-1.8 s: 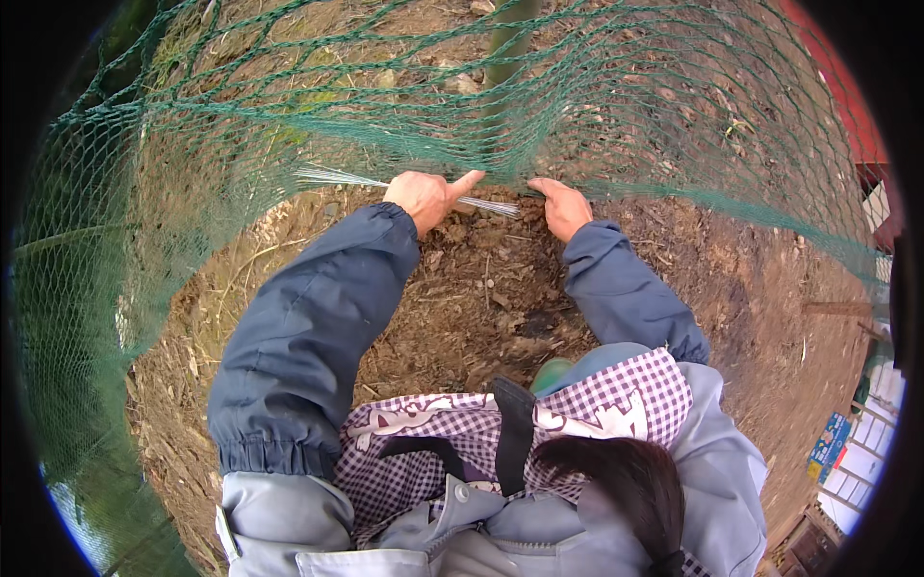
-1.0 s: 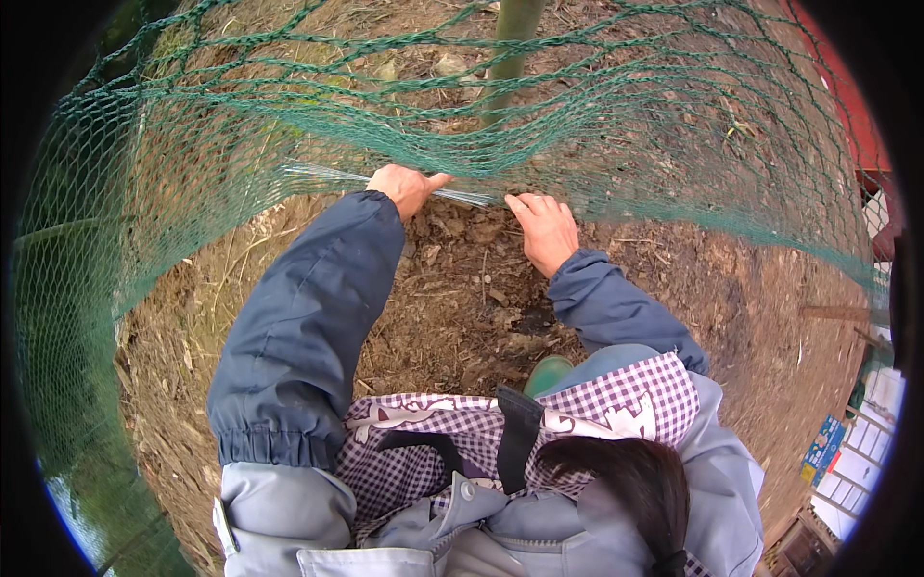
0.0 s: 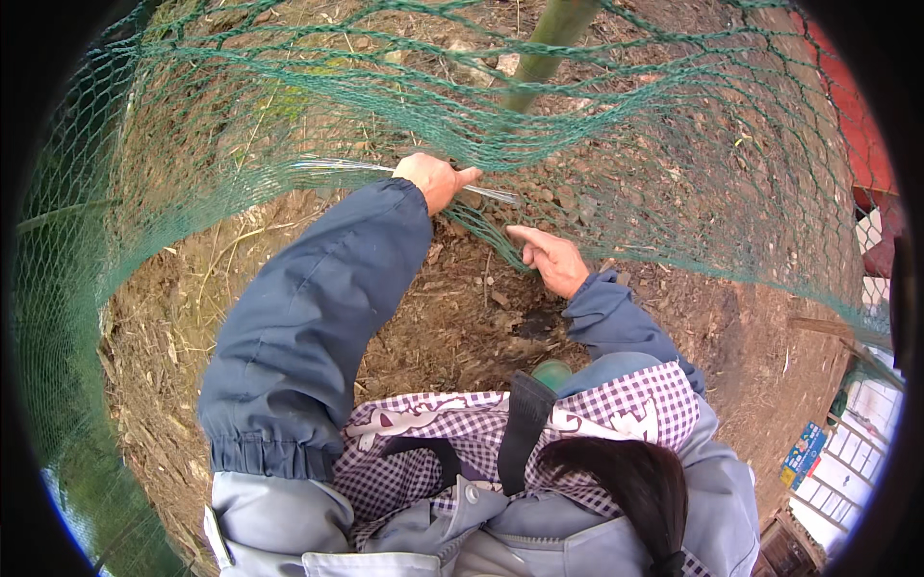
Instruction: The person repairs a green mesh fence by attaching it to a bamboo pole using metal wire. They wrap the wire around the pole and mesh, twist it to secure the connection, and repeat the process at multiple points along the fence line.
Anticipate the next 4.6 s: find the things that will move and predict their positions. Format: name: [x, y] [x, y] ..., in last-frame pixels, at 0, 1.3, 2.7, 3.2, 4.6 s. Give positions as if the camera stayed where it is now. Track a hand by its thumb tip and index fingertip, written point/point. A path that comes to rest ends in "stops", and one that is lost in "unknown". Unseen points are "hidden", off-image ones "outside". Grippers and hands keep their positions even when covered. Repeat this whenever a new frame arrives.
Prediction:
bundle of thin metal wires: [410, 175] [282, 354] hidden hidden hidden
left hand: [437, 181]/[476, 171] [394, 413]/[417, 368] unknown
right hand: [539, 253]/[513, 236] [525, 139]/[503, 115] unknown

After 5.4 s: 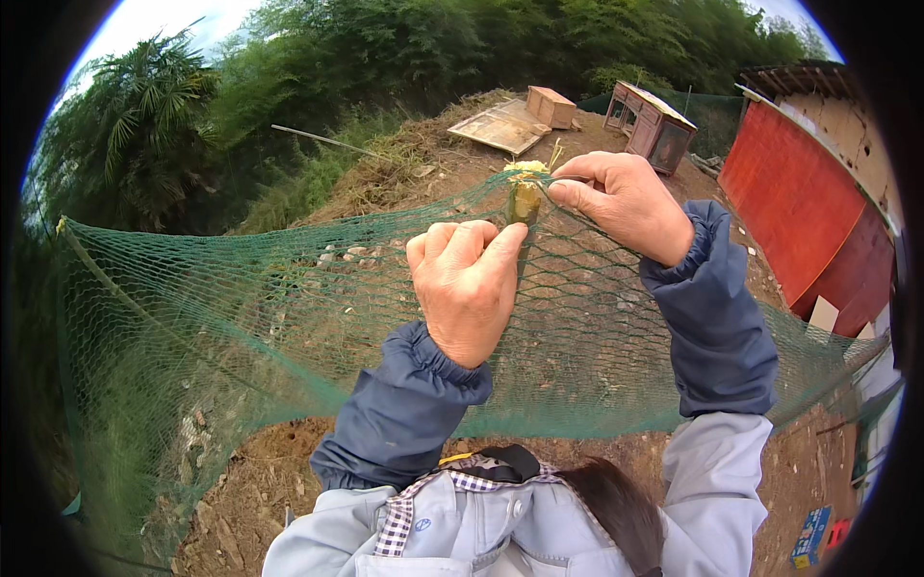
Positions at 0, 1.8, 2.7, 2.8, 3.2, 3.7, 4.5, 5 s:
single thin metal wire: [540, 186] [523, 170] [515, 166] [514, 168] [676, 148] [745, 317] [821, 263] [607, 98]
left hand: [508, 250]/[521, 229] [488, 159]/[481, 166] [479, 154]/[471, 156] [481, 157]/[474, 157] [488, 312]/[502, 301] outside [502, 228]/[505, 199] [487, 196]/[486, 181]
right hand: [558, 192]/[562, 188] [559, 170]/[566, 166] [552, 177]/[557, 174] [551, 184]/[555, 179] [700, 170]/[684, 148] [776, 283]/[783, 223] [813, 270]/[786, 234] [592, 104]/[590, 112]

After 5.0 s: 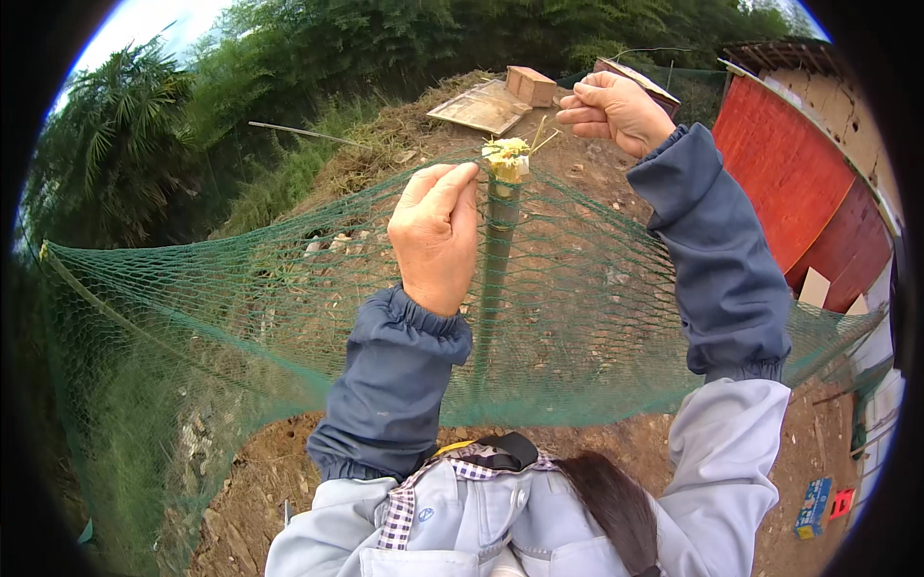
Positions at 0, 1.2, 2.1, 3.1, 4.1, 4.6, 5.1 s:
single thin metal wire: [592, 75] [491, 159] [557, 166] [526, 215] [512, 189] stops
left hand: [472, 181]/[470, 166] [486, 197]/[485, 175] [517, 211]/[520, 197] [523, 219]/[526, 200] [490, 191]/[480, 188] [480, 175]/[470, 178] [520, 177]/[512, 172]
right hand: [576, 82]/[575, 90] [489, 136]/[485, 139] [604, 187]/[601, 182] [523, 256]/[529, 243] [566, 181]/[564, 172] [565, 205]/[563, 201] [476, 256]/[471, 238]

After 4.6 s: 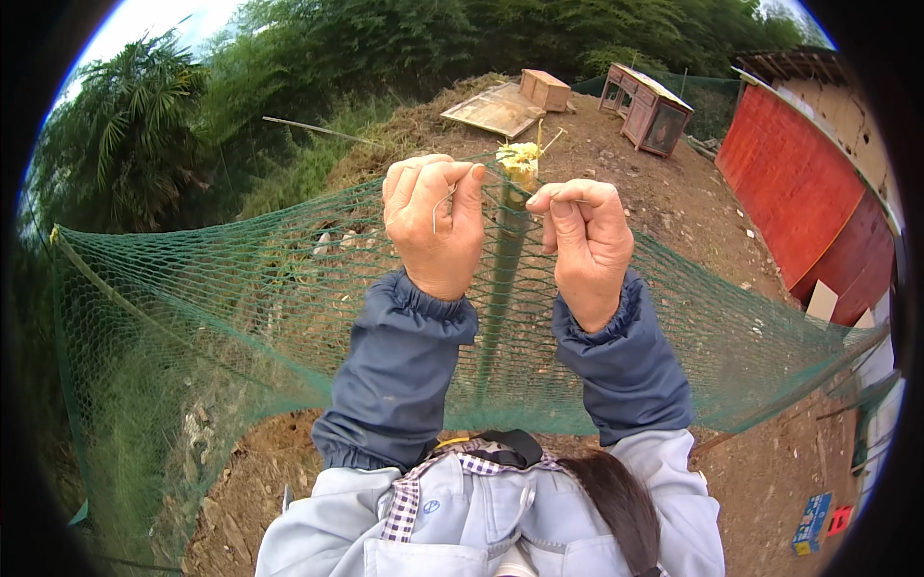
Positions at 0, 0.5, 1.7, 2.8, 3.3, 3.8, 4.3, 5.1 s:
single thin metal wire: [508, 183] [504, 179] [431, 208] [507, 184] [503, 183] [496, 187] [489, 191] [484, 178]
left hand: [475, 170]/[465, 172] [511, 171]/[502, 166] [514, 238]/[526, 221] [452, 195]/[461, 160] [468, 212]/[459, 195] [514, 211]/[514, 198] [463, 242]/[452, 221] [507, 258]/[497, 239]
right hand: [556, 200]/[554, 196] [471, 248]/[464, 229] [458, 201]/[448, 193] [489, 261]/[478, 242] [534, 206]/[532, 182] [469, 254]/[468, 237] [521, 191]/[508, 167] [504, 181]/[517, 174]

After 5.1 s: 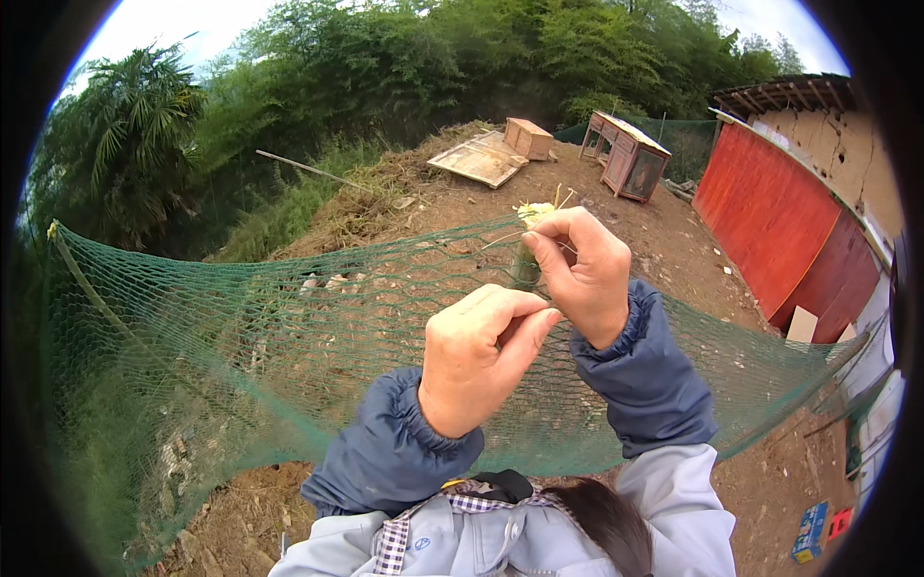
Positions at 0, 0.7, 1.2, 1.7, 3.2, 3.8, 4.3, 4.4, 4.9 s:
single thin metal wire: [520, 235] [540, 241] [512, 236] [525, 238] [520, 222] [521, 211] [530, 206] [534, 205] [536, 200]
left hand: [540, 305]/[533, 288] [506, 244]/[504, 244] [481, 244]/[478, 240] [510, 248]/[509, 239] [502, 216]/[503, 212] [501, 201]/[498, 204] [515, 196]/[514, 170] [520, 197]/[518, 173] [532, 187]/[530, 161]
right hand: [533, 238]/[546, 232] [585, 239]/[584, 240] [533, 196]/[525, 198] [520, 203]/[518, 208] [514, 190]/[510, 193] [520, 185]/[514, 186] [525, 180]/[513, 179] [527, 181]/[515, 177] [537, 166]/[530, 168]

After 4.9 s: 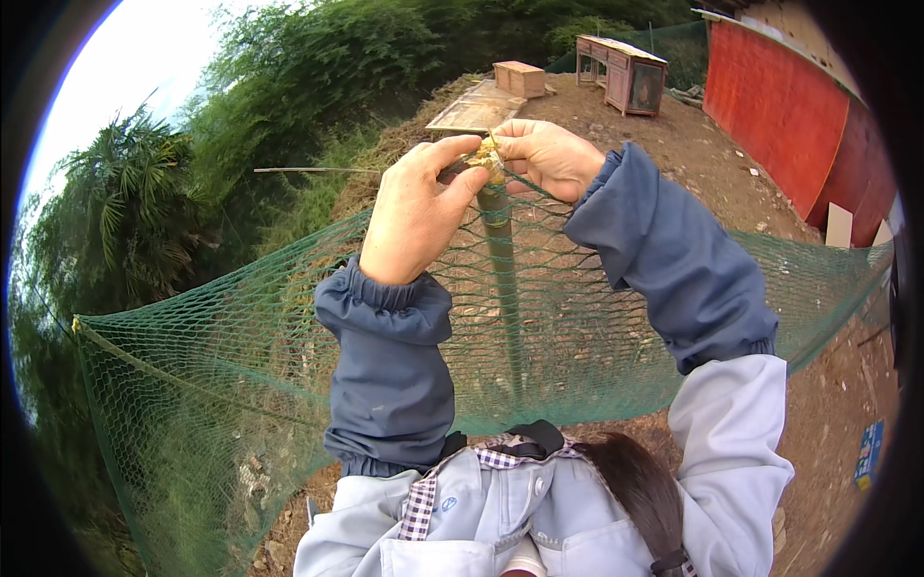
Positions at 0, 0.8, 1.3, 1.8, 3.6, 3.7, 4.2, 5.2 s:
single thin metal wire: [492, 182] [461, 221] [432, 259] [432, 259] hidden hidden hidden hidden
green mesh fence netting: [510, 310] [510, 310] [510, 310] [510, 310] [510, 310] [510, 310] [463, 386] [462, 347]
left hand: [479, 173]/[472, 144] [471, 150]/[452, 139] [271, 354]/[285, 353] [258, 474]/[266, 468] [161, 451]/[163, 448] [162, 430]/[162, 426] [151, 379]/[139, 369] [144, 385]/[133, 384]
right hand: [488, 140]/[482, 144] [546, 146]/[547, 153] [517, 271]/[490, 259] [488, 413]/[482, 406] [165, 437]/[151, 429] [141, 414]/[129, 409] [110, 316]/[111, 314] [88, 301]/[91, 297]

